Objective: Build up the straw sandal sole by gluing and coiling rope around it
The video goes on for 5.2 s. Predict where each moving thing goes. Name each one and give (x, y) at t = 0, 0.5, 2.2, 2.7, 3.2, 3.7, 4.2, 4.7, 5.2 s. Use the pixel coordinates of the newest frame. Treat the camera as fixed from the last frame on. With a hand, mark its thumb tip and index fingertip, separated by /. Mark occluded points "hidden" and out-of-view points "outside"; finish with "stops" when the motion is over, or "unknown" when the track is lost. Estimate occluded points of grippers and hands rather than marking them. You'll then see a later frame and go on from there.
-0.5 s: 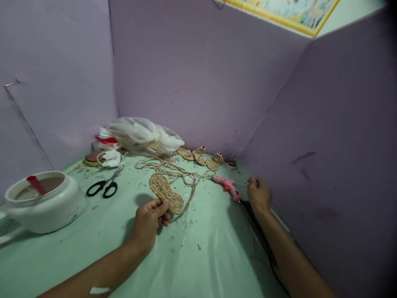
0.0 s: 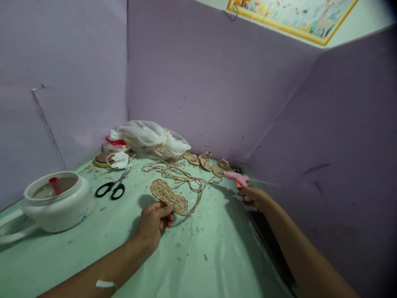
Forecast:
woven straw sandal sole: (172, 197) (168, 196) (168, 196) (169, 196) (171, 197) (174, 198) (177, 200) (179, 204) (181, 205)
pink hot glue gun: (239, 180) (226, 208) (220, 213) (225, 210) (226, 209) (227, 209) (227, 209) (225, 210) (223, 209)
right hand: (236, 185)/(236, 185) (227, 223)/(219, 216) (223, 228)/(224, 233) (225, 225)/(221, 221) (225, 224)/(222, 223) (227, 224)/(226, 225) (228, 223)/(228, 228) stops

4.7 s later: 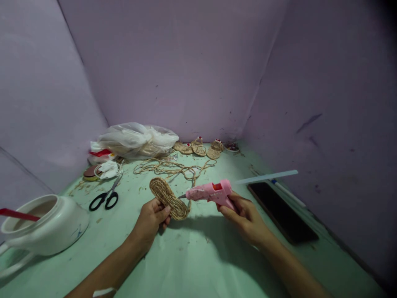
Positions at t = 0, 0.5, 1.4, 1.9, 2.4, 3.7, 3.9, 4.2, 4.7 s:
woven straw sandal sole: (169, 199) (170, 200) (168, 203) (161, 217) (170, 227) (170, 231) (170, 231) (172, 231) (165, 199)
pink hot glue gun: (213, 193) (212, 193) (229, 169) (229, 165) (232, 167) stops
long straw rope: (174, 170) (174, 170) (174, 170) (174, 170) (174, 170) (182, 178) stops
left hand: (176, 207)/(170, 209) (177, 209)/(171, 210) (175, 213)/(167, 219) (170, 226)/(165, 231) (164, 240)/(173, 228) (171, 243)/(178, 227) (171, 243)/(178, 227) (171, 243)/(179, 228) (171, 193)/(169, 198)
right hand: (219, 206)/(221, 209) (219, 207)/(221, 210) (229, 172)/(229, 179) (219, 175)/(220, 177) (198, 215)/(184, 210) (191, 226)/(191, 227) (193, 221)/(189, 225) (192, 219)/(186, 223) (193, 222)/(188, 227)

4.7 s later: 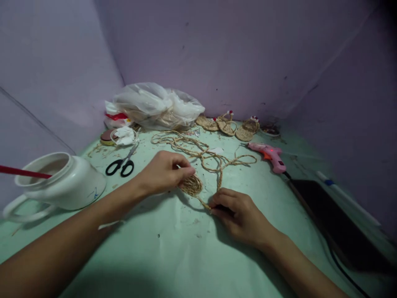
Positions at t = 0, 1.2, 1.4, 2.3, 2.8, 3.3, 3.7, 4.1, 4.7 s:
woven straw sandal sole: (189, 182) (182, 187) (182, 187) (182, 187) (182, 187) (182, 187) (182, 187) (182, 187) (194, 196)
crumpled white tissue: (124, 135) (161, 141) (167, 143) (243, 201) (228, 186) (240, 198) (243, 206) (155, 137) (130, 146)
left hand: (193, 173)/(189, 178) (134, 127)/(129, 125) (160, 138)/(158, 148) (212, 204)/(230, 185) (210, 201)/(229, 187) (244, 262)/(244, 204) (221, 233)/(232, 211) (149, 151)/(150, 136) (187, 188)/(191, 190)
right hand: (214, 210)/(208, 214) (224, 204)/(215, 201) (243, 197)/(236, 192) (260, 180)/(248, 179) (234, 196)/(226, 175) (260, 194)/(241, 192) (251, 192)/(233, 196) (223, 202)/(218, 177) (210, 211)/(207, 214)

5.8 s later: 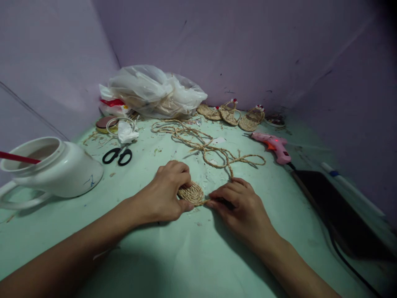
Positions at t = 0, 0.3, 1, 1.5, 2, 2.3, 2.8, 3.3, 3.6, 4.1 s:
left hand: (192, 205)/(189, 194) (192, 206)/(189, 194) (192, 205)/(190, 193) (179, 204)/(197, 200) (187, 213)/(195, 185) (185, 213)/(193, 181) (186, 212)/(195, 179) (189, 211)/(197, 176) (188, 207)/(198, 177) (188, 206)/(199, 172)
right hand: (207, 200)/(210, 201) (218, 191)/(209, 193) (210, 185)/(204, 191) (208, 200)/(203, 207) (203, 201)/(202, 205) (204, 201)/(209, 200) (199, 197)/(203, 199) stops

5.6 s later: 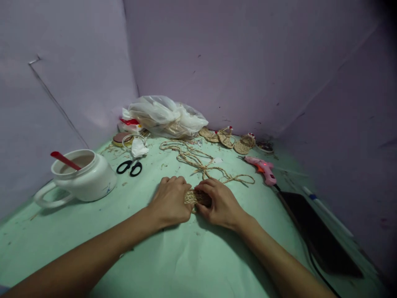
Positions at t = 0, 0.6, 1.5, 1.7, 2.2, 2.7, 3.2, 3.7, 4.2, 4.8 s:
woven straw sandal sole: (192, 198) (191, 196) (192, 196) (192, 195) (190, 197) (191, 194) (195, 194) (194, 198) (190, 207) (182, 190)
left hand: (192, 204)/(191, 197) (189, 201)/(194, 198) (188, 200)/(192, 198) (188, 200)/(192, 198) (188, 198)/(193, 197) (189, 200)/(194, 198) (190, 201)/(188, 194) (195, 202)/(183, 202) (196, 204)/(192, 200) (183, 187)/(180, 187)
right hand: (200, 205)/(194, 194) (198, 199)/(194, 198) (199, 199)/(202, 194) (200, 199)/(205, 195) (199, 198)/(192, 194) (198, 196)/(191, 195) (230, 185)/(228, 181) (213, 202)/(206, 195) (214, 199)/(206, 190) (264, 174)/(272, 179)

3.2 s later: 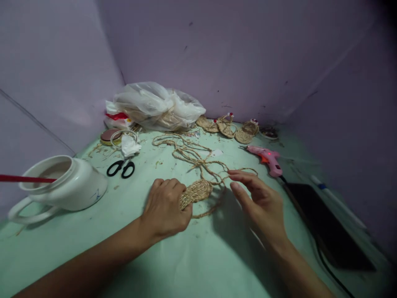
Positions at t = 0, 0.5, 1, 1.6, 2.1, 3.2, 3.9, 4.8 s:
woven straw sandal sole: (194, 194) (192, 198) (188, 210) (177, 193) hidden hidden (175, 183) (177, 186)
pink hot glue gun: (267, 156) (267, 156) (267, 156) (265, 156) (296, 147) (235, 205) (228, 207) (229, 204)
left hand: (188, 203)/(185, 194) (192, 204)/(180, 204) (194, 207)/(189, 202) (178, 190)/(176, 189) unknown
right hand: (231, 185)/(228, 180) (213, 201)/(205, 194) (214, 199)/(205, 190) (268, 165)/(276, 170) (276, 166)/(277, 161) (247, 224)/(231, 224) (237, 225)/(227, 223) (237, 221)/(228, 220)

